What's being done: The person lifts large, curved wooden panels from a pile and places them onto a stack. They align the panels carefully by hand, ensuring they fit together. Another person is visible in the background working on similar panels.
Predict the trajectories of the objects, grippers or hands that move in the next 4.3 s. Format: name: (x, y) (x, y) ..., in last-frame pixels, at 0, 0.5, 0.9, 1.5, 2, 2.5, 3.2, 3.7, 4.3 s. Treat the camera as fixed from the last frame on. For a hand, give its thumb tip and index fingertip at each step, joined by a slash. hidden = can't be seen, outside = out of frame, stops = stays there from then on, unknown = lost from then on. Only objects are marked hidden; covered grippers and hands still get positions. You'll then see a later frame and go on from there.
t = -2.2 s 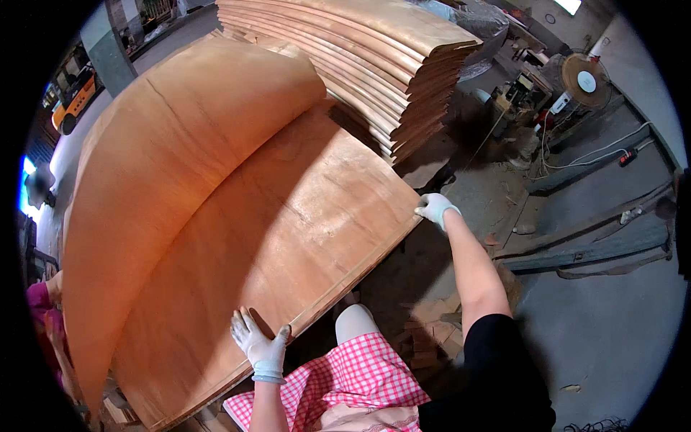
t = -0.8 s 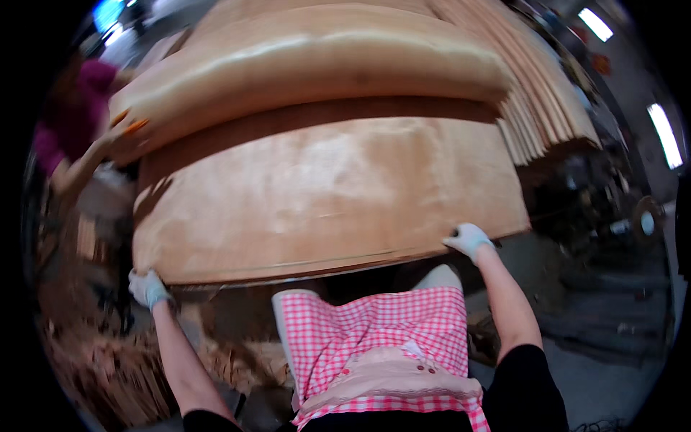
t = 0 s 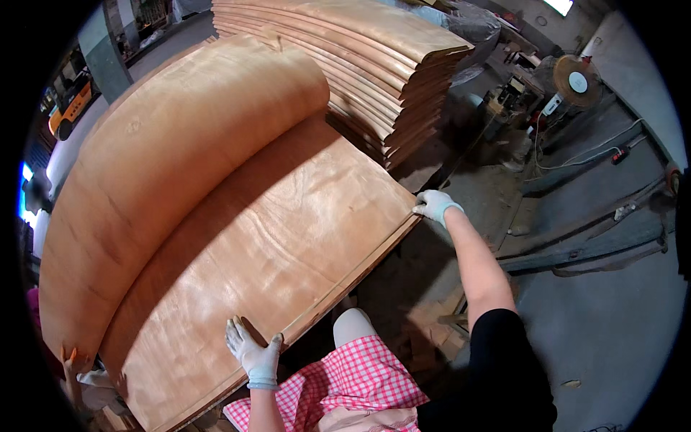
thin brown paper tape: (351, 272) (428, 216) (397, 287) (231, 385) (205, 400) (225, 381) (315, 304) (344, 279) (443, 185)
left hand: (277, 338)/(233, 317) (311, 341)/(293, 334) (309, 389)/(307, 382) (193, 405)/(193, 407) (158, 422)/(162, 425) (158, 427)/outside (280, 331)/(238, 310) (276, 337)/(237, 313) (380, 233)/(368, 208)
right hand: (414, 214)/(417, 209) (363, 288)/(372, 284) (298, 402)/(297, 396) (288, 353)/(293, 346) (292, 332)/(301, 325) (318, 303)/(333, 287) (340, 284)/(343, 277) (397, 229)/(402, 222) (393, 231)/(398, 227)

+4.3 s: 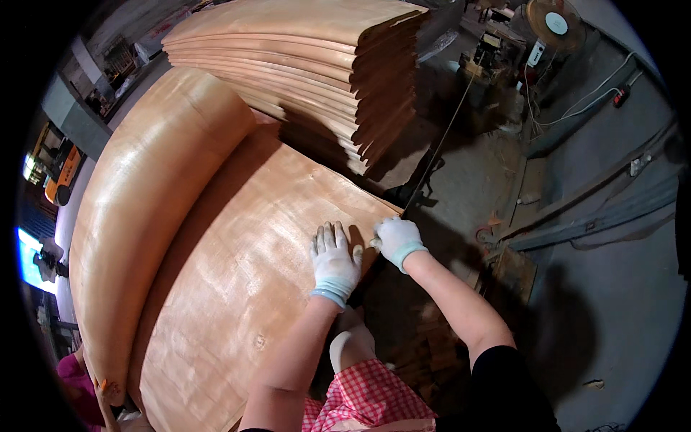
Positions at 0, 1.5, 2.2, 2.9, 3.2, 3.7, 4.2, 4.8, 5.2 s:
thin brown paper tape: (423, 178) (392, 235) (439, 172) (442, 171) (438, 163) (443, 168) (436, 164) (445, 169) (425, 172)
left hand: (358, 249)/(340, 225) (370, 251)/(347, 227) (367, 251)/(345, 222) (369, 251)/(373, 219) (368, 251)/(372, 219) (370, 252)/(372, 217) (371, 251)/(372, 219) (382, 232)/(374, 217) (352, 223)/(345, 212)
right hand: (375, 242)/(381, 236) (392, 212)/(393, 209) (390, 222)/(393, 201) (407, 223)/(407, 216) (401, 222)/(401, 215) (404, 221)/(408, 216) (397, 217)/(401, 211) (410, 195)/(413, 202) (374, 211)/(377, 217)

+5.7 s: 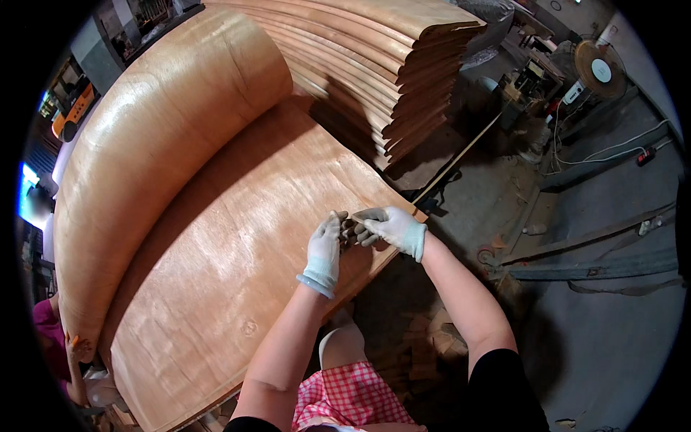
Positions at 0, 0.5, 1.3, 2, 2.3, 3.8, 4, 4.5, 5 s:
thin brown paper tape: (437, 180) (366, 205) (428, 165) (376, 208) (467, 213) (214, 410) (206, 403) (197, 408) (200, 404)
left hand: (337, 212)/(349, 215) (345, 204)/(338, 209) (346, 193)/(325, 173) (367, 197)/(331, 169) (358, 203)/(334, 176) (184, 425)/(186, 427) (168, 418)/(169, 423) (159, 426)/(161, 429) (159, 422)/(159, 425)
right hand: (363, 221)/(354, 219) (380, 203)/(385, 201) (367, 203)/(376, 196) (386, 211)/(390, 211) (421, 248)/(422, 247) (273, 382)/(277, 379) (289, 350)/(294, 347) (297, 334)/(306, 333) (286, 338)/(299, 329)

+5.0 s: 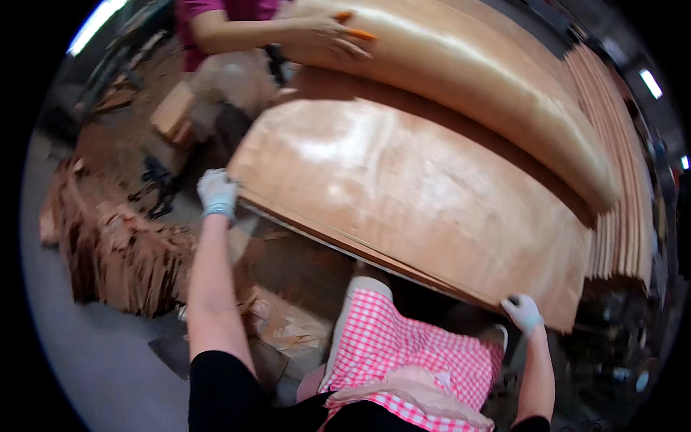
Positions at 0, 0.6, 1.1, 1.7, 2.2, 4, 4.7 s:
thin brown paper tape: (367, 249) (408, 269) (492, 299) (584, 349) (558, 348) (470, 288) (490, 302)
left hand: (238, 182)/(228, 181) (246, 169)/(214, 158) (460, 282)/(460, 238) (448, 279)/(449, 238) (497, 346)/(506, 334) (441, 279)/(437, 234) (420, 274)/(421, 227)
right hand: (506, 303)/(509, 306) (496, 304)/(505, 305) (518, 309)/(516, 305) (564, 330)/(563, 334) (502, 347)/(502, 343) (493, 298)/(496, 297) (557, 326)/(557, 327)

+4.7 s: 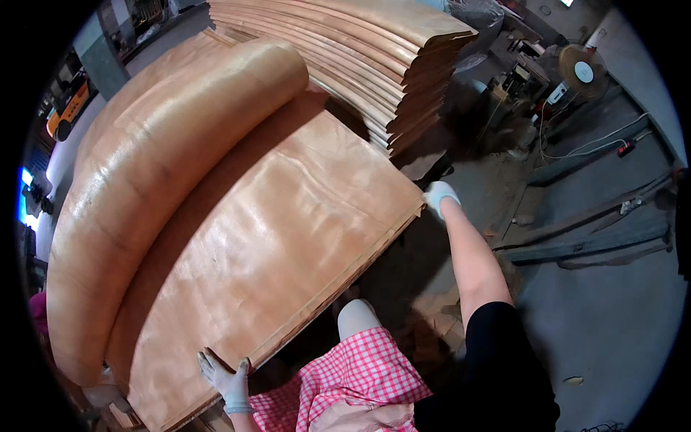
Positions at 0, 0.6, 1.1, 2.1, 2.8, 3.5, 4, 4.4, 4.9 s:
thin brown paper tape: (340, 279) (357, 345) (224, 388) (291, 321) (352, 270) (322, 358) (209, 388) (221, 384) (300, 316)
left hand: (245, 365)/(202, 350) (312, 390)/(303, 382) (177, 417)/(175, 419) (268, 339)/(225, 326) (264, 345)/(220, 330) (287, 386)/(278, 378) (164, 426)/(165, 427) (164, 424)/(162, 423) (271, 334)/(233, 316)
right hand: (427, 196)/(432, 193) (301, 401)/(304, 393) (322, 306)/(323, 297) (301, 312)/(314, 298) (433, 193)/(440, 192) (272, 401)/(277, 391) (322, 293)/(326, 287) (325, 294)/(338, 279) (310, 308)/(324, 293)

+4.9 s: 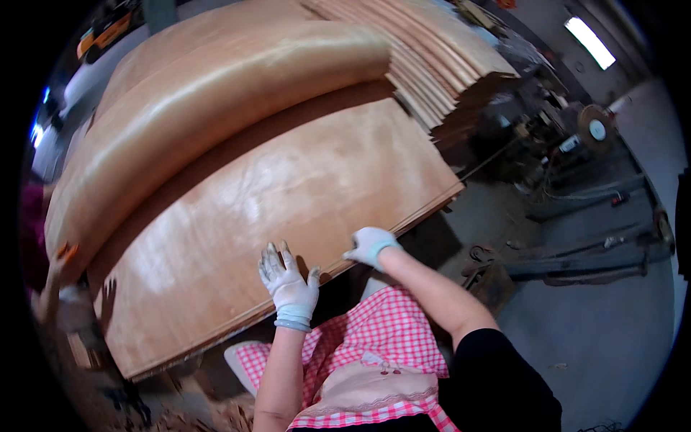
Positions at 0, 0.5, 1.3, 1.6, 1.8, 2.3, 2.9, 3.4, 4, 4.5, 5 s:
thin brown paper tape: (333, 265) (378, 240) (396, 268) (230, 326) (219, 329) (266, 302) (372, 238) (482, 174) (284, 313) (223, 327) (312, 274)
left hand: (305, 273)/(272, 248) (302, 280)/(267, 250) (331, 312)/(326, 306) (160, 356)/(160, 357) (132, 367)/(133, 370) (154, 339)/(135, 339) (308, 277)/(271, 247) (307, 274)/(279, 255) (259, 325)/(256, 325) (135, 363)/(135, 366) (246, 294)/(212, 279)
right hand: (347, 257)/(359, 248) (446, 195)/(447, 192) (329, 318)/(323, 306) (351, 260)/(353, 258) (376, 235)/(381, 232) (356, 250)/(368, 239) (432, 202)/(431, 198) (447, 191)/(447, 193) (321, 307)/(319, 298) (374, 238)/(383, 230) (352, 251)/(363, 242)

